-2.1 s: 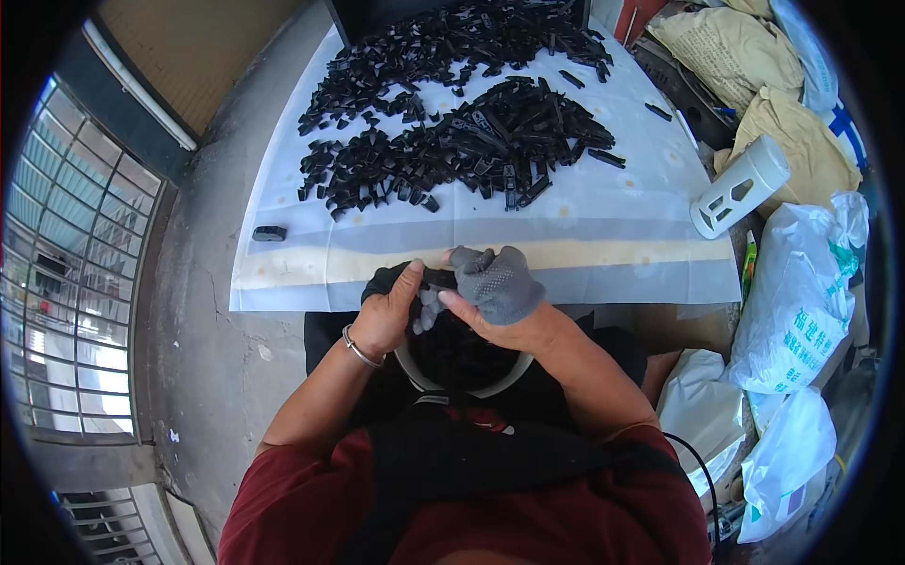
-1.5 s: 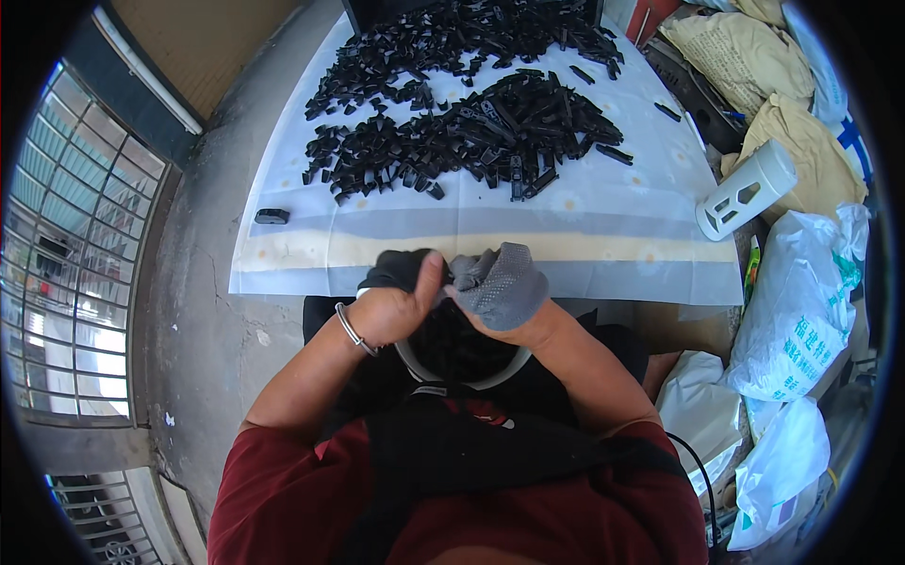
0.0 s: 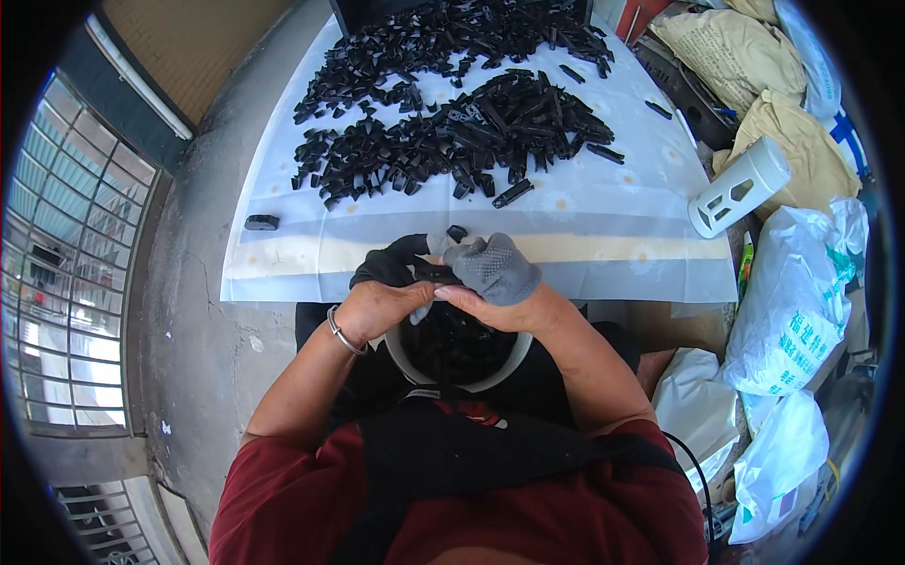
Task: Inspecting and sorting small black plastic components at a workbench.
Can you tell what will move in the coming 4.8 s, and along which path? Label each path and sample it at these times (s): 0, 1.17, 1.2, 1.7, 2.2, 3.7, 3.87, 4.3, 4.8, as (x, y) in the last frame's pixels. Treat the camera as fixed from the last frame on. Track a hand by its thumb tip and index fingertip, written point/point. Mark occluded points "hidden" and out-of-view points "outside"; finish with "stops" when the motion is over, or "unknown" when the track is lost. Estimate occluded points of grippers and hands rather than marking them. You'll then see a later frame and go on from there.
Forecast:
long black plastic piece: (512, 194) (512, 194) (507, 197) (499, 213) (439, 286) hidden hidden hidden hidden
left hand: (435, 276)/(439, 261) (424, 280)/(411, 283) (429, 270)/(421, 267) (442, 241)/(440, 226) (431, 279)/(428, 244) (432, 269)/(426, 293) (431, 259)/(413, 255) (439, 203)/(446, 191) (398, 225)/(400, 215)
right hand: (440, 291)/(439, 259) (508, 231)/(501, 214) (513, 223)/(504, 205) (505, 230)/(502, 209) (445, 298)/(440, 269) (445, 306)/(440, 286) (469, 277)/(473, 258) (497, 202)/(497, 192) (478, 265)/(486, 256)

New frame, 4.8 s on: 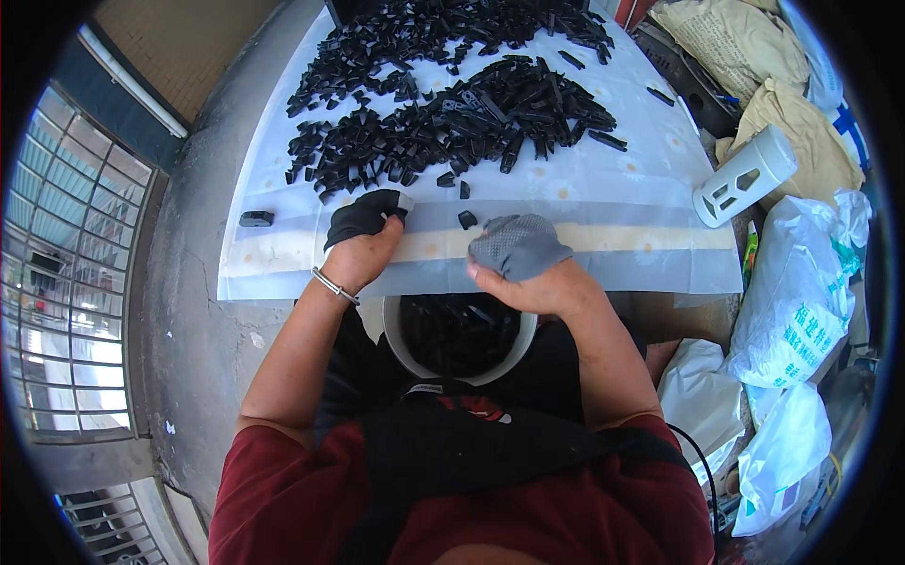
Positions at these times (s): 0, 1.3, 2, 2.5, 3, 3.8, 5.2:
long black plastic piece: hidden hidden hidden (499, 223) (447, 225) (529, 197) (460, 263)
left hand: (394, 217)/(395, 207) (398, 224)/(392, 214) (414, 226)/(418, 218) (424, 216)/(435, 212) (436, 212)/(443, 209) (389, 214)/(382, 196) (432, 241)/(450, 269)
right hand: (477, 256)/(485, 247) (539, 189)/(530, 176) (537, 214)/(530, 204) (502, 232)/(502, 207) (456, 238)/(452, 210) (526, 209)/(532, 186) (478, 279)/(481, 255)

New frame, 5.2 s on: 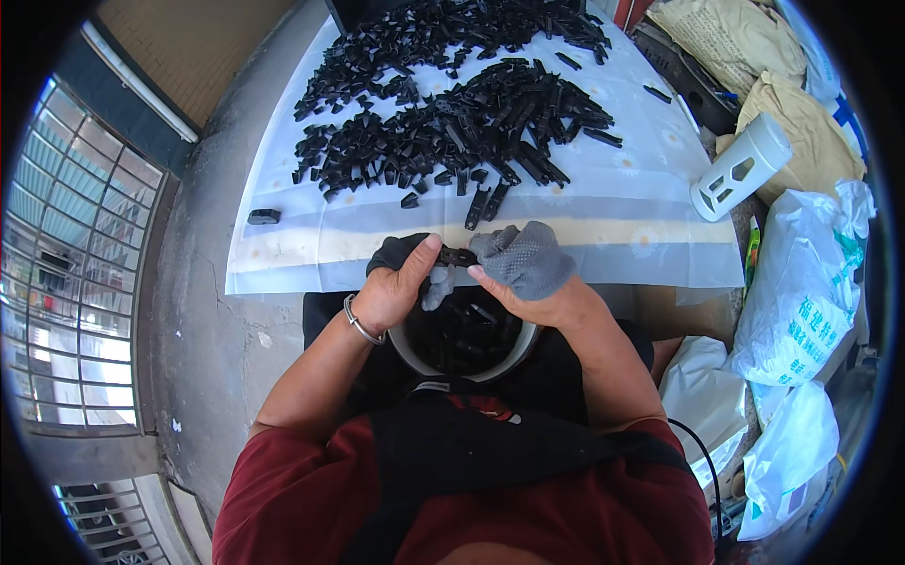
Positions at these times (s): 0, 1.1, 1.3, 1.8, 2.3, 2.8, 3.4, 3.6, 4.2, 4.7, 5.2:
long black plastic piece: (457, 257) (439, 279) hidden hidden hidden hidden hidden hidden hidden hidden hidden
long black plastic piece: (477, 208) (477, 208) (466, 221) (441, 253) (444, 249) (457, 246) (447, 266) hidden hidden hidden hidden
long black plastic piece: (495, 201) (495, 201) (495, 201) (495, 201) (495, 201) (495, 201) (495, 201) (486, 207) (463, 225) (453, 246) (459, 253)
left hand: (429, 235)/(448, 263) (432, 242)/(421, 253) (410, 199)/(398, 189) (441, 256)/(423, 235) (433, 238)/(448, 238) (423, 230)/(442, 256) (439, 248)/(436, 269) (422, 222)/(407, 214) (437, 236)/(429, 213) (416, 228)/(450, 241) (440, 234)/(447, 261)
right hand: (474, 272)/(478, 249) (457, 287)/(456, 268) (483, 217)/(475, 205) (452, 263)/(450, 241) (446, 270)/(446, 247) (463, 268)/(465, 246) (447, 286)/(452, 270) (496, 235)/(493, 222) (472, 243)/(472, 221) (457, 265)/(459, 236) (464, 272)/(467, 250)

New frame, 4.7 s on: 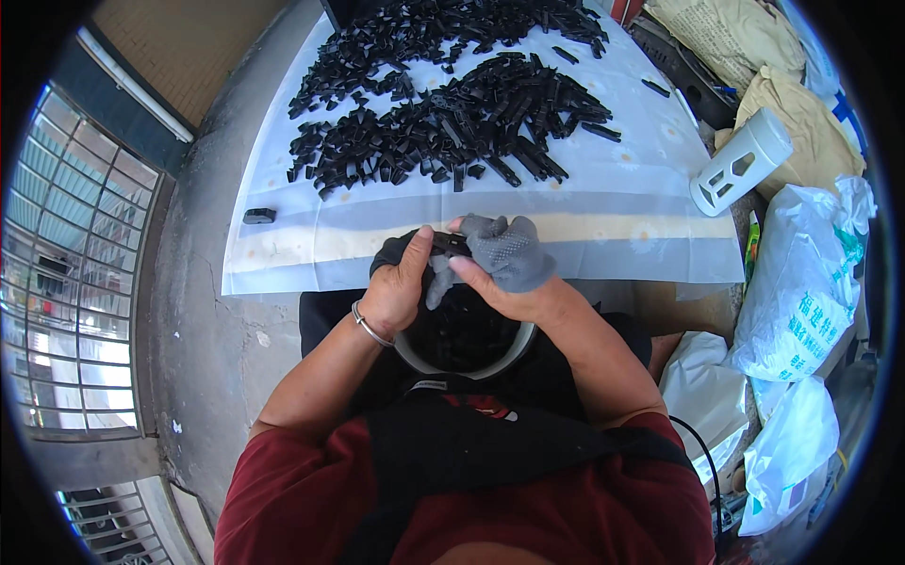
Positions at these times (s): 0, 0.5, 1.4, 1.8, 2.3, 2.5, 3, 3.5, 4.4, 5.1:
long black plastic piece: hidden hidden hidden hidden (544, 172) (477, 206) (465, 233) (452, 255) hidden hidden
long black plastic piece: (503, 171) (503, 171) (503, 171) (503, 171) (503, 171) (503, 171) (503, 171) (503, 171) (452, 254) (453, 246)
small black plastic clip: hidden hidden hidden hidden (419, 197) (424, 207) (441, 238) hidden hidden hidden
left hand: (413, 225)/(447, 238) (437, 231)/(445, 258) (428, 255)/(408, 255) (448, 193)/(443, 182) (425, 208)/(413, 196) (436, 214)/(433, 226) (433, 223)/(442, 246) (448, 240)/(444, 258) (444, 247)/(440, 220) (433, 224)/(438, 261)
right hand: (455, 262)/(457, 233) (462, 269)/(465, 247) (510, 211)/(515, 193) (532, 196)/(528, 180) (549, 191)/(554, 180) (493, 226)/(494, 206) (473, 254)/(479, 240) (456, 276)/(462, 260) (460, 266)/(456, 240) (466, 265)/(472, 250)

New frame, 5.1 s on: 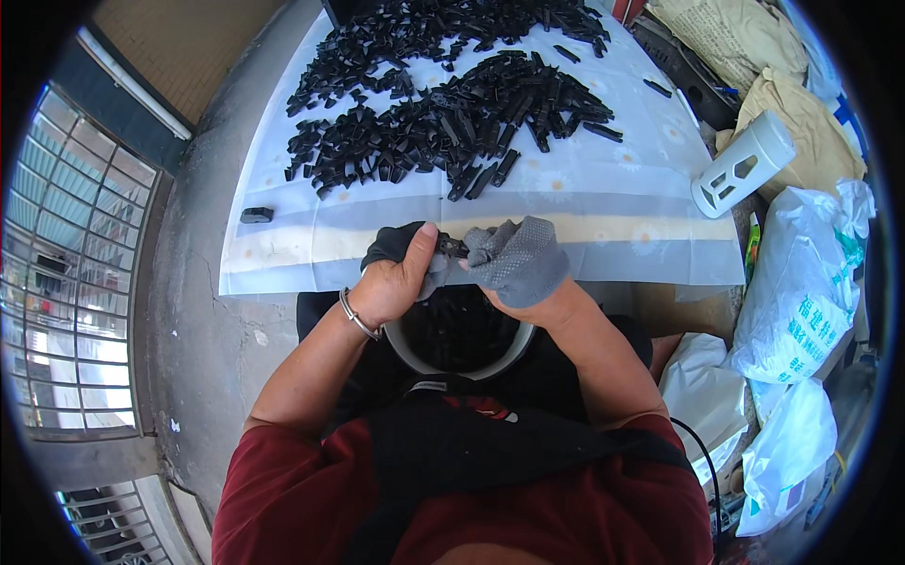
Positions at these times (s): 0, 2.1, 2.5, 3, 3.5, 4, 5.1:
long black plastic piece: (481, 181) (450, 283) (441, 251) (450, 245) (431, 280) hidden hidden
long black plastic piece: (462, 184) (462, 184) (462, 184) (462, 184) (462, 184) (447, 177) (445, 244)
left hand: (432, 224)/(437, 261) (448, 297)/(437, 286) (435, 238)/(451, 242) (427, 224)/(433, 262) (406, 198)/(390, 194) (390, 196)/(388, 179) (443, 237)/(453, 248)
right hand: (466, 266)/(472, 250) (458, 302)/(446, 272) (442, 269)/(445, 239) (468, 262)/(468, 242) (443, 262)/(443, 247) (477, 199)/(471, 186) (453, 258)/(457, 236)

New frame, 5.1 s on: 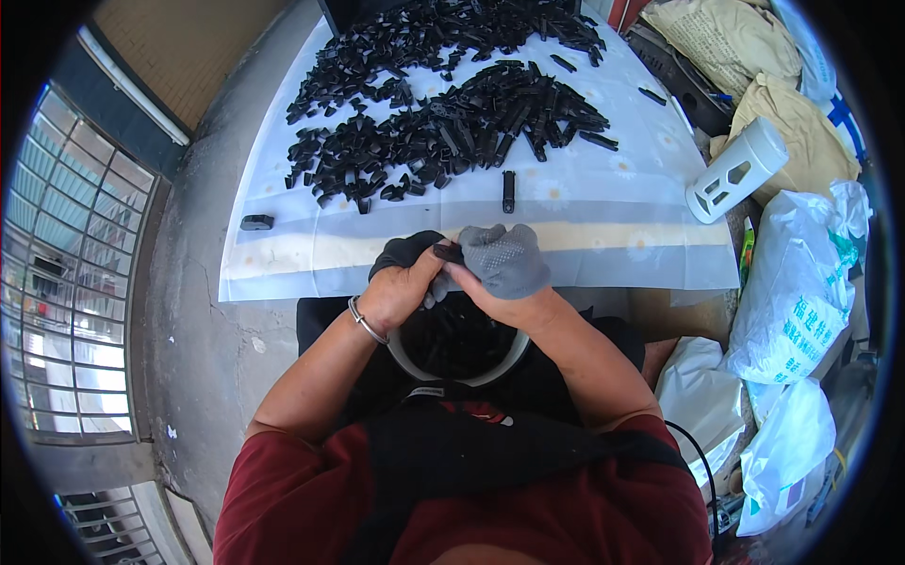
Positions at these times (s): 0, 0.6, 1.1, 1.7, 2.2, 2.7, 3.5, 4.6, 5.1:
long black plastic piece: (448, 253) (453, 249) (430, 271) hidden hidden hidden hidden hidden hidden
long black plastic piece: (508, 192) (508, 192) (508, 192) (493, 203) (463, 246) (468, 243) hidden hidden hidden
long black plastic piece: hidden hidden hidden hidden hidden hidden hidden (489, 217) (439, 267)
left hand: (442, 245)/(453, 256) (431, 230)/(439, 255) (422, 248)/(420, 268) (387, 222)/(383, 207) (447, 261)/(444, 244) (416, 224)/(442, 246) (429, 248)/(430, 270) (403, 232)/(395, 205) (421, 245)/(441, 257)
right hand: (452, 266)/(456, 245) (469, 268)/(480, 260) (442, 292)/(446, 279) (504, 219)/(499, 202) (459, 259)/(461, 233) (467, 265)/(467, 239) (441, 285)/(443, 273) (490, 229)/(489, 213) (445, 289)/(449, 257)

